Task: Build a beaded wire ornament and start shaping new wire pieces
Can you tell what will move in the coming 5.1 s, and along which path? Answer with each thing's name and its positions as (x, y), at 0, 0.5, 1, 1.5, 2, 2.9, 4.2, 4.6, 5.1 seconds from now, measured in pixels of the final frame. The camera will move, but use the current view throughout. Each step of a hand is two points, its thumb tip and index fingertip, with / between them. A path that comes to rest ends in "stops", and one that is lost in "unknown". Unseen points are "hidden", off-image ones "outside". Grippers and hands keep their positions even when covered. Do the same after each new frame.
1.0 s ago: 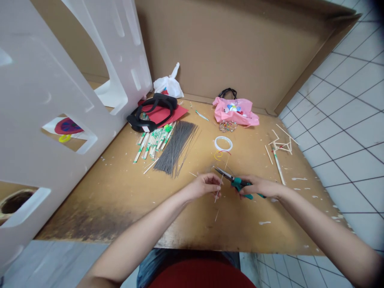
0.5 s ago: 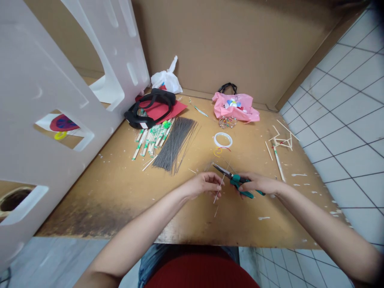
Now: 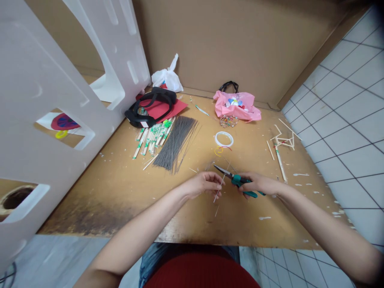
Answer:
left hand: (223, 188)/(223, 185) (223, 188)/(223, 184) (224, 188)/(223, 185) (223, 188)/(223, 185) (224, 189)/(223, 185) (225, 197)/(224, 193) (223, 180)/(218, 178) (223, 180)/(221, 176) (217, 177)/(218, 178)
right hand: (240, 190)/(238, 189) (239, 190)/(234, 188) (240, 190)/(235, 188) (239, 190)/(235, 187) (240, 190)/(235, 188) (242, 186)/(238, 184) (237, 208)/(233, 202) (238, 208)/(235, 204) (258, 214)/(250, 210)

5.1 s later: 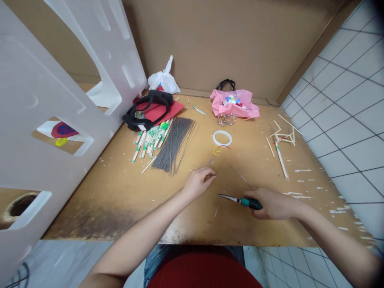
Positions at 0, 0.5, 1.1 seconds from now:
left hand: (215, 177)/(216, 177) (219, 178)/(218, 176) (225, 190)/(226, 187)
right hand: (258, 213)/(250, 208) (256, 198)/(250, 194) (241, 190)/(238, 190)

